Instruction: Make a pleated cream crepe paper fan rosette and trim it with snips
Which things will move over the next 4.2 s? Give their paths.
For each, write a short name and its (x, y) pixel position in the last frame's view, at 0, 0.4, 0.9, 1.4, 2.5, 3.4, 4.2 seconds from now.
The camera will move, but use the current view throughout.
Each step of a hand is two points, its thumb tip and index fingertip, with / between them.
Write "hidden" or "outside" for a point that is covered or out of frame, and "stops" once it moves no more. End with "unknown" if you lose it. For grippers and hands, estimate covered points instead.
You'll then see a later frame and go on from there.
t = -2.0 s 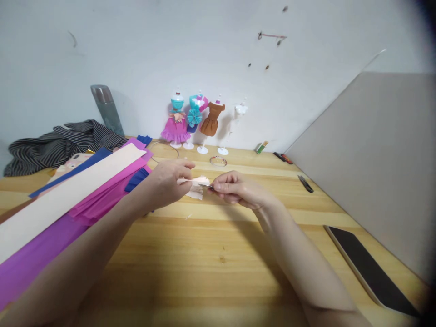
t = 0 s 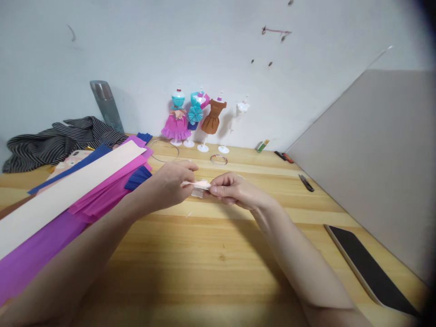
pleated cream crepe paper: (199, 184) (199, 184) (199, 184) (198, 184) (198, 179) (201, 168) (199, 160)
blue thread snips: (208, 190) (208, 190) (208, 189) (208, 189) (212, 192) (222, 174) (194, 211)
left hand: (189, 181)/(188, 193) (189, 181)/(188, 193) (189, 181)/(188, 192) (189, 182)/(188, 192) (188, 176)/(190, 183) (191, 169)/(198, 175) (190, 162)/(193, 167)
right hand: (208, 192)/(208, 198) (209, 190)/(208, 197) (209, 189)/(209, 196) (208, 189)/(209, 197) (214, 200)/(215, 196) (202, 181)/(206, 185) (191, 210)/(194, 213)

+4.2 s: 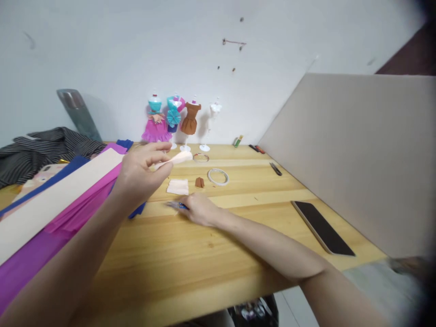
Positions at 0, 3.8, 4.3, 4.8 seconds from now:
pleated cream crepe paper: (177, 160) (183, 166) stops
blue thread snips: (179, 207) (196, 224) stops
left hand: (169, 162)/(173, 167) (175, 168)/(177, 175) stops

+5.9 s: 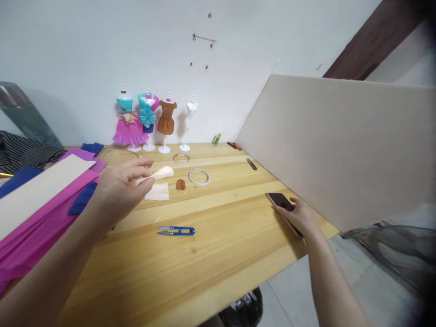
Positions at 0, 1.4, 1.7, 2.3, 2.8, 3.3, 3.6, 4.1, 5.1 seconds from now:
pleated cream crepe paper: (159, 174) (177, 209) (176, 211) (167, 173) (149, 164) (149, 166) (150, 166) (136, 164) (155, 168)
black smartphone: (286, 213) (288, 222) stops
left hand: (151, 177)/(155, 181) (166, 205)/(177, 215) (167, 209)/(181, 215) (165, 180)/(171, 182) (152, 169)/(157, 171) (151, 174)/(156, 170) (151, 174)/(156, 172) (138, 169)/(142, 169) (154, 176)/(158, 182)
right hand: (275, 204)/(291, 199) (182, 187)/(170, 172) (176, 181)/(168, 179) (200, 155)/(198, 162) (168, 171)/(169, 170) (150, 178)/(156, 176) (158, 176)/(160, 174) (169, 170)/(163, 170) (158, 173)/(160, 176)

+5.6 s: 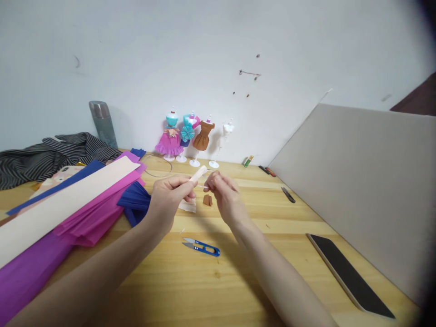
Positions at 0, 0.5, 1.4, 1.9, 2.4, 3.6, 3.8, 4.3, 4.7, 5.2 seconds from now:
pleated cream crepe paper: (197, 176) (192, 169) (197, 175) (198, 175) (200, 176) (207, 183) (209, 184) (210, 186) (209, 187) (212, 189)
left hand: (197, 182)/(200, 188) (191, 177)/(195, 182) (196, 181)/(200, 184) (197, 182)/(202, 186) (192, 180)/(198, 184) (195, 185)/(199, 200) (197, 186)/(203, 199) stops
right hand: (213, 175)/(216, 189) (228, 190)/(233, 198) (201, 187)/(198, 185) (217, 192)/(220, 204) (202, 196)/(200, 198) (200, 190)/(202, 193) (202, 191)/(205, 182) (203, 192)/(204, 183) (202, 193)/(205, 187) (204, 193)/(208, 192)

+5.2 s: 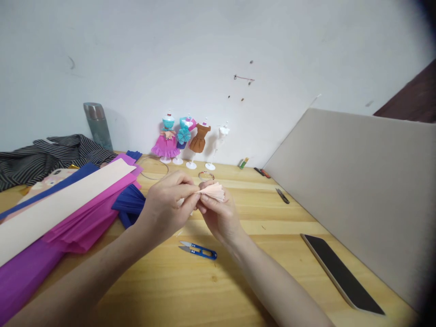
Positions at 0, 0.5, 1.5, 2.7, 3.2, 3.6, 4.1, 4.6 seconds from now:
pleated cream crepe paper: (208, 192) (203, 192) (201, 194) (197, 198) (193, 201) (192, 202) (191, 202) (188, 206)
left hand: (195, 190)/(199, 203) (199, 198)/(209, 179) (194, 196)/(201, 188) (196, 196)/(201, 202) (199, 195)/(197, 194) (197, 195)/(195, 196) (196, 196)/(194, 195) (187, 203)/(195, 189)
right hand: (201, 196)/(204, 194) (202, 195)/(203, 190) (198, 197)/(202, 201) (190, 200)/(192, 201) (189, 202)/(191, 203) (190, 203)/(193, 202) (189, 204)/(193, 200) (185, 206)/(191, 204)

